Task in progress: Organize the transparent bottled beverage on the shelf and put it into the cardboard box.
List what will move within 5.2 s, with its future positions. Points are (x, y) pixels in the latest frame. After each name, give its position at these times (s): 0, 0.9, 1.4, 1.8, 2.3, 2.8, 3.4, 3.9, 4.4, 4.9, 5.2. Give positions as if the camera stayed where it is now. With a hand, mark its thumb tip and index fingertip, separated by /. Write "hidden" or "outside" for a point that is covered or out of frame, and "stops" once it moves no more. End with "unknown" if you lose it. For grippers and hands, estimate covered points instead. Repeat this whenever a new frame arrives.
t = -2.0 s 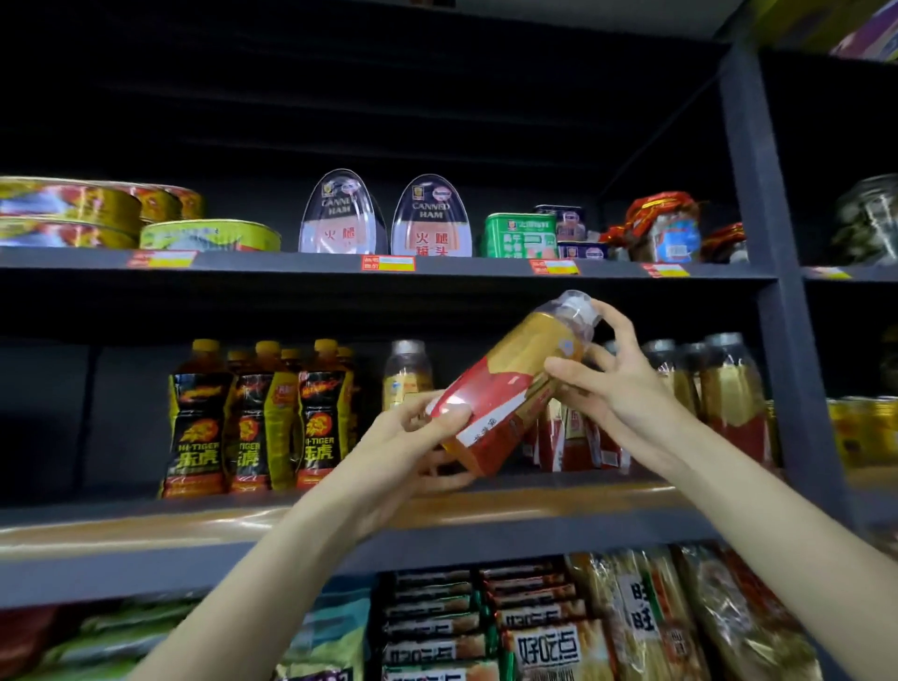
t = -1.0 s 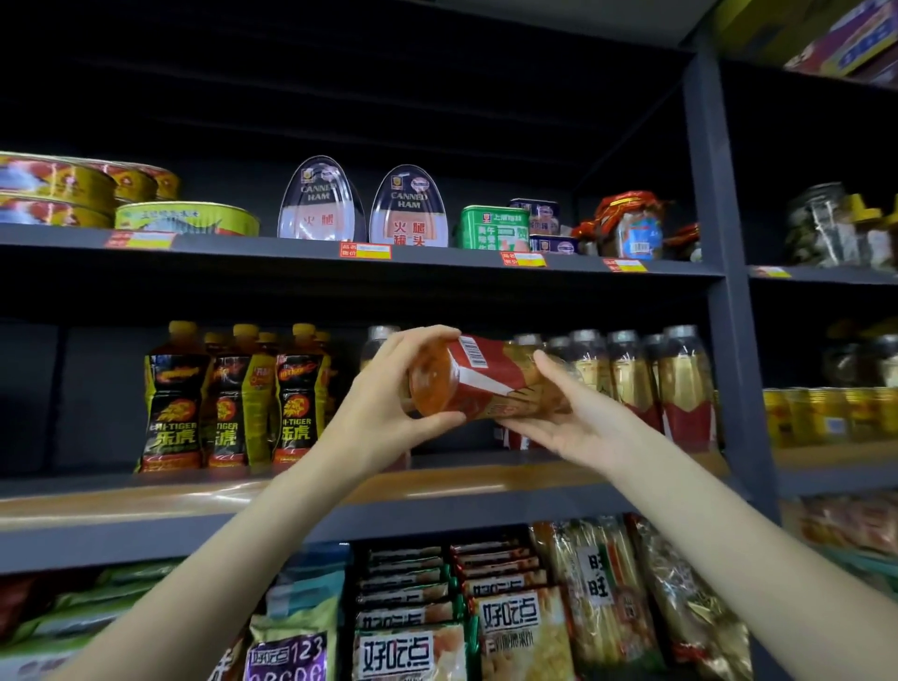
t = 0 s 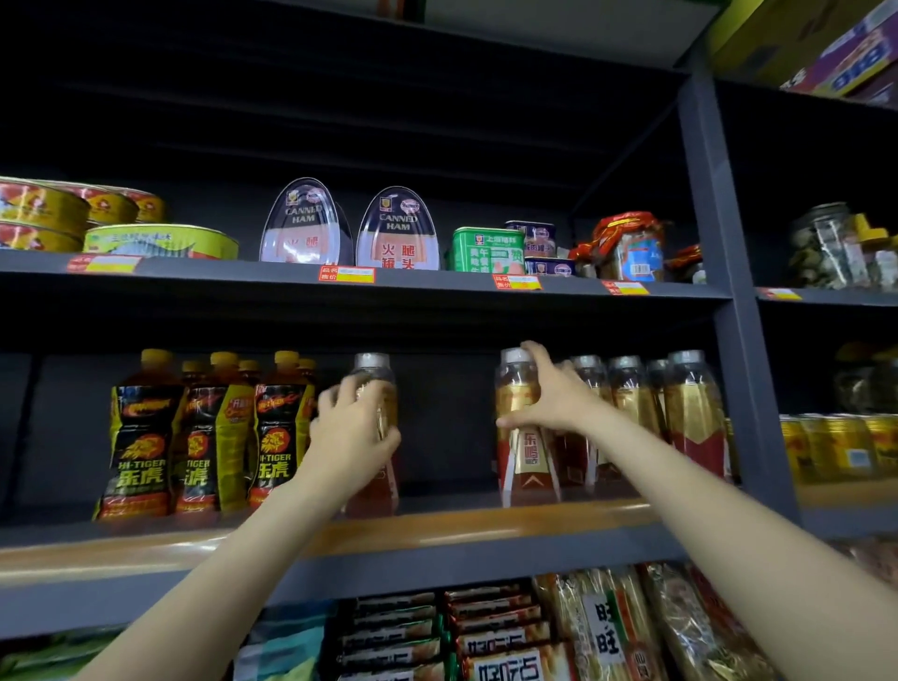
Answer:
clear bottle with gold and red label: (373, 433) (373, 433) (360, 432) (402, 418) (406, 381) (423, 399) (462, 403) (483, 417) (463, 425) (466, 431) (471, 431)
left hand: (391, 425)/(387, 379) (379, 437)/(364, 371) (274, 442)/(277, 410) (273, 440)/(271, 403) (381, 438)/(343, 357) (382, 448)/(364, 389) (387, 470)/(391, 398) (364, 429)/(384, 393) (372, 409)/(382, 374) (364, 417)/(367, 381) (341, 413)/(342, 378)
right hand: (498, 424)/(523, 339) (498, 420)/(495, 350) (334, 432)/(372, 347) (402, 408)/(478, 332) (464, 353)/(478, 333) (470, 365)/(479, 351) (451, 412)/(507, 335) (509, 361)/(526, 362) (439, 402)/(496, 339) (453, 442)/(446, 350) (459, 438)/(456, 365)

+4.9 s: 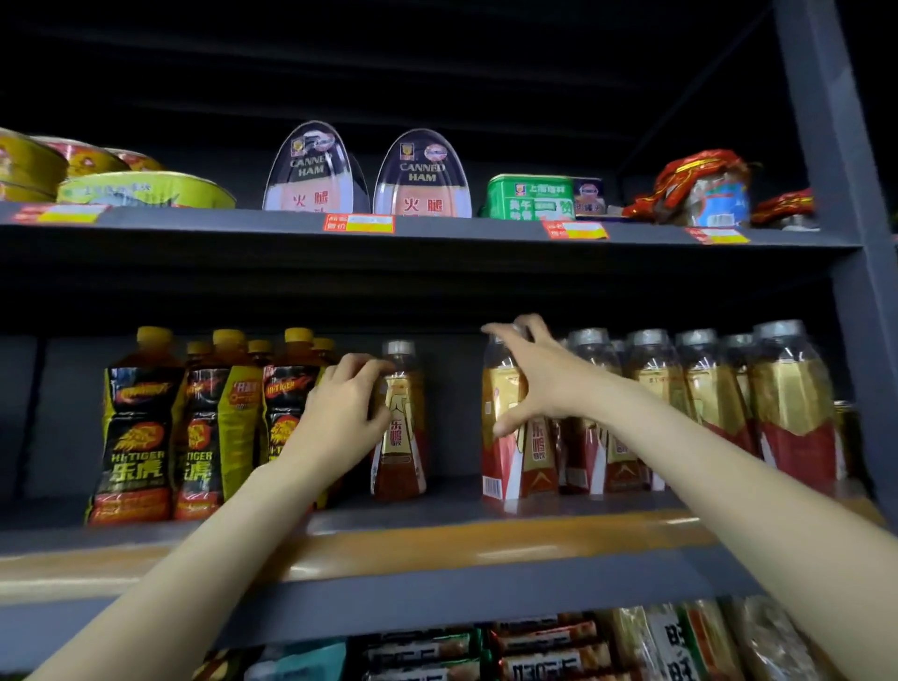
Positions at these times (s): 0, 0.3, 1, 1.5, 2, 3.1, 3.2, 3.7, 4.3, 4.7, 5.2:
clear bottle with gold and red label: (516, 418) (517, 419) (508, 436) (508, 436) (508, 436) (508, 436) hidden hidden hidden hidden hidden
clear bottle with gold and red label: (400, 420) (400, 420) (399, 422) (507, 364) (406, 389) (473, 385) (497, 394) (547, 415) stops
left hand: (387, 402)/(390, 360) (360, 397)/(362, 357) (333, 402)/(320, 373) (424, 356)/(418, 351) (395, 440)/(363, 295) (391, 445)/(402, 379) (412, 442)/(419, 375) (515, 447)/(485, 388) (552, 449)/(518, 415) (768, 369)/(772, 330) outside
right hand: (493, 431)/(482, 322) (498, 427)/(493, 343) (394, 409)/(416, 329) (522, 341)/(598, 289) (475, 360)/(523, 345) (456, 403)/(525, 265) (464, 391)/(525, 266) (525, 403)/(541, 304) (609, 448)/(609, 345) outside outside

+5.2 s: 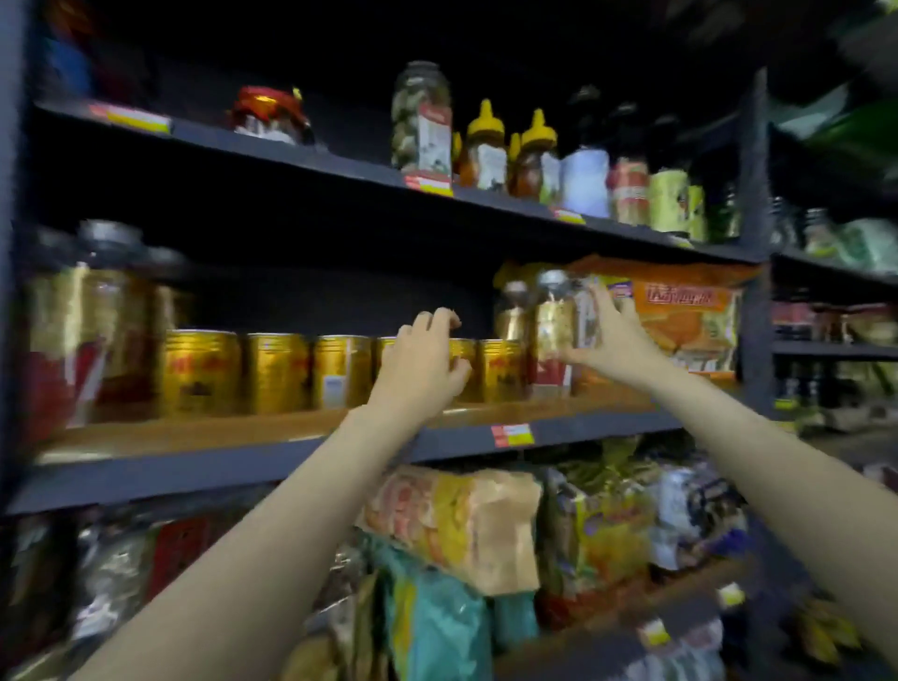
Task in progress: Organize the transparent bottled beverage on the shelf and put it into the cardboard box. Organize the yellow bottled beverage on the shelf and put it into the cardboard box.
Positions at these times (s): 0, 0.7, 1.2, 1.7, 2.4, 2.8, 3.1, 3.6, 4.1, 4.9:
clear bottle with gold and red label: (553, 334) (566, 266) (511, 285) (480, 271) hidden hidden hidden hidden outside hidden
clear bottle with gold and red label: (515, 323) (519, 334) (521, 341) (589, 235) hidden outside outside outside outside outside
left hand: (461, 350)/(454, 314) (593, 324)/(537, 258) (526, 329)/(484, 241) (498, 342)/(433, 232) unknown
right hand: (549, 352)/(578, 285) (553, 259)/(577, 205) (488, 324)/(524, 276) (536, 267)/(600, 178) unknown

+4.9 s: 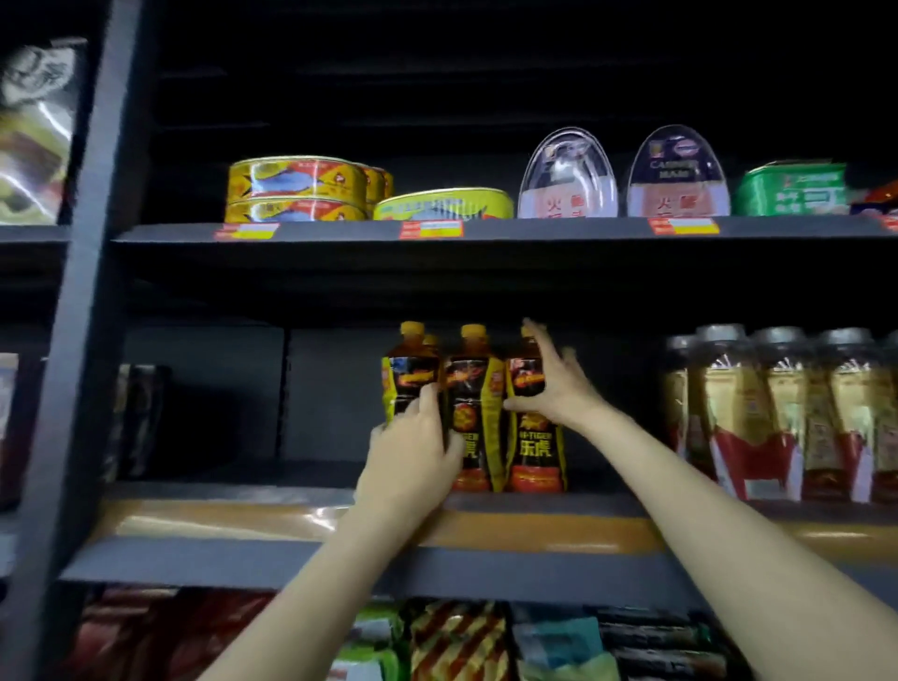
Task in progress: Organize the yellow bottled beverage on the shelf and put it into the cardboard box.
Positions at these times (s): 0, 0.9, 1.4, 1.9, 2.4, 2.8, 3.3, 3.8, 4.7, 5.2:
yellow and black Hi-Tiger bottle: (535, 411) (583, 343) (541, 350) (549, 339) (574, 354) (602, 339) (562, 390) (612, 392) (598, 415) (614, 451)
yellow and black Hi-Tiger bottle: (538, 429) (538, 429) (538, 429) (538, 429) (538, 429) (538, 429) (538, 429) (538, 429) (538, 429) (533, 409)
left hand: (452, 420)/(433, 373) (538, 418)/(498, 341) (541, 406)/(521, 276) (513, 393)/(483, 303) (502, 438)/(488, 370) (487, 423)/(484, 367) (511, 461)/(497, 339) (462, 403)/(462, 351) (503, 400)/(501, 337) (498, 405)/(502, 337)
right hand: (497, 404)/(523, 316) (608, 312)/(651, 282) (595, 333)/(579, 354) (606, 324)/(598, 319) (588, 342)/(623, 290) (535, 387)/(609, 253) (583, 335)/(585, 332) (576, 362)/(637, 302) (599, 429)/(575, 348) (519, 389)/(523, 311)

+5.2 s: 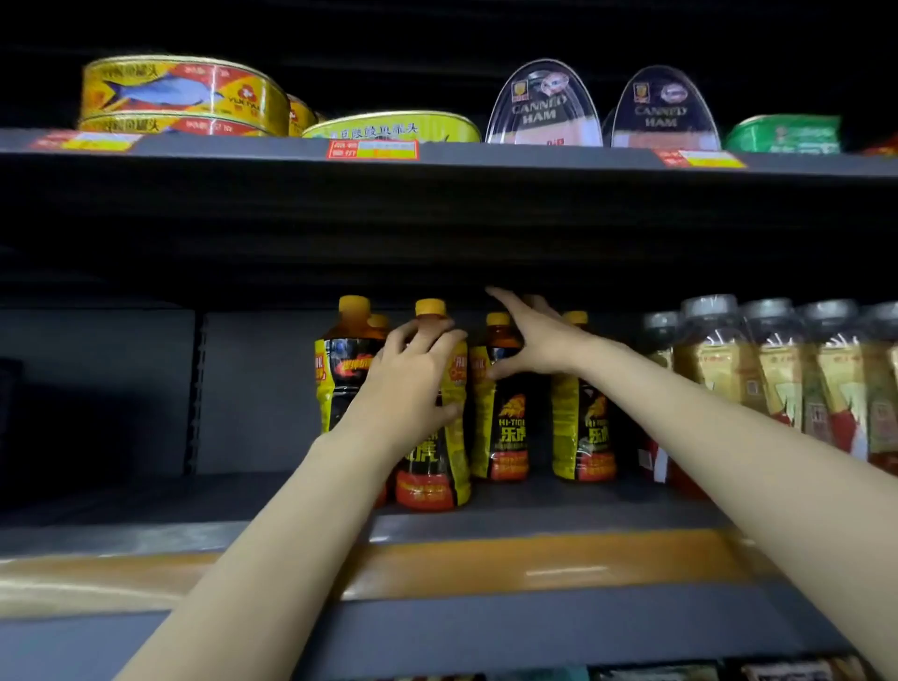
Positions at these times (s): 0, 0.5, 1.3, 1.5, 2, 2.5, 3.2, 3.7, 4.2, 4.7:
yellow and black Hi-Tiger bottle: (501, 400) hidden hidden hidden hidden hidden hidden (745, 383) (691, 392) (653, 394)
left hand: (462, 395)/(465, 312) (463, 400)/(465, 315) (553, 378)/(509, 233) (565, 411)/(512, 236) (552, 410)/(497, 249) (501, 459)/(506, 350) (537, 334)/(524, 277) (448, 387)/(458, 336) (453, 431)/(469, 345) (455, 409)/(467, 328)
right hand: (485, 377)/(488, 286) (543, 410)/(571, 271) (647, 311)/(598, 335) (642, 334)/(606, 337) (617, 318)/(590, 330) (585, 357)/(673, 244) (561, 403)/(609, 253) (580, 407)/(612, 307) (635, 406)/(574, 312) (616, 402)/(580, 310)

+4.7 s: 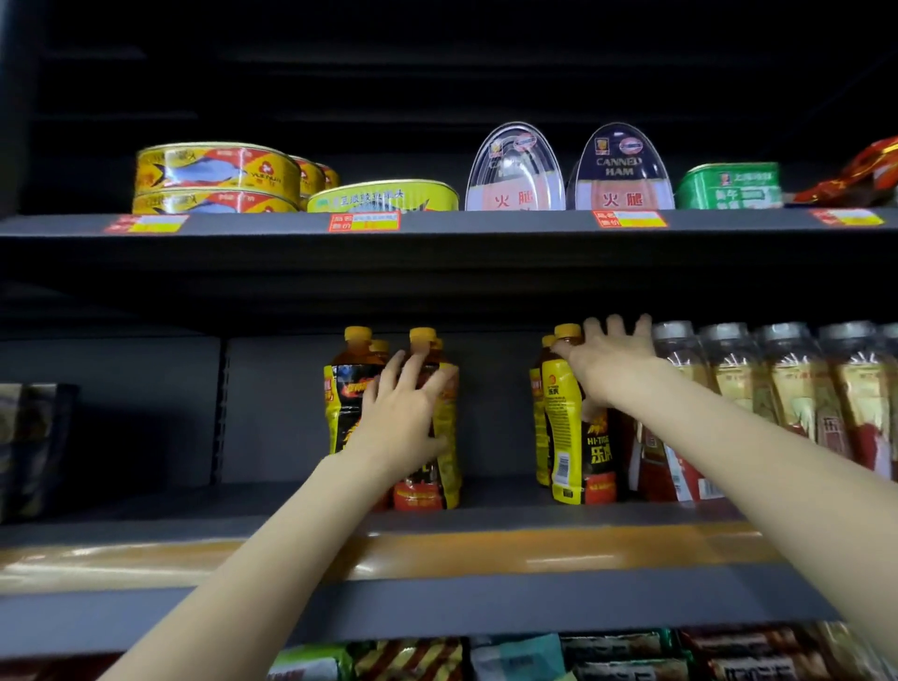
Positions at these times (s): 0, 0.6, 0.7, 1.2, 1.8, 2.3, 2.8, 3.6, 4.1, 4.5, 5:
yellow and black Hi-Tiger bottle: (577, 417) (526, 441) stops
yellow and black Hi-Tiger bottle: (425, 421) (411, 420) (421, 418) (498, 360) (493, 390) (486, 407) (510, 393) (615, 414) (559, 418) (533, 418) (499, 417)
left hand: (444, 426)/(454, 354) (367, 424)/(367, 347) (368, 424)/(368, 347) (458, 370)/(478, 379) (435, 399)/(426, 395) (448, 450)/(411, 349) (459, 449)/(443, 371) (471, 435)/(472, 401) (453, 424)/(454, 378) (380, 387)/(381, 338) (379, 425)/(376, 351)
right hand: (586, 418)/(557, 336) (402, 409)/(429, 317) (422, 406)/(447, 313) (554, 317)/(586, 263) (529, 365)/(541, 347) (533, 386)/(529, 370) (540, 361)/(576, 329) (564, 397)/(626, 330) (531, 425)/(572, 346) (534, 441)/(490, 358) (490, 426)/(464, 350)

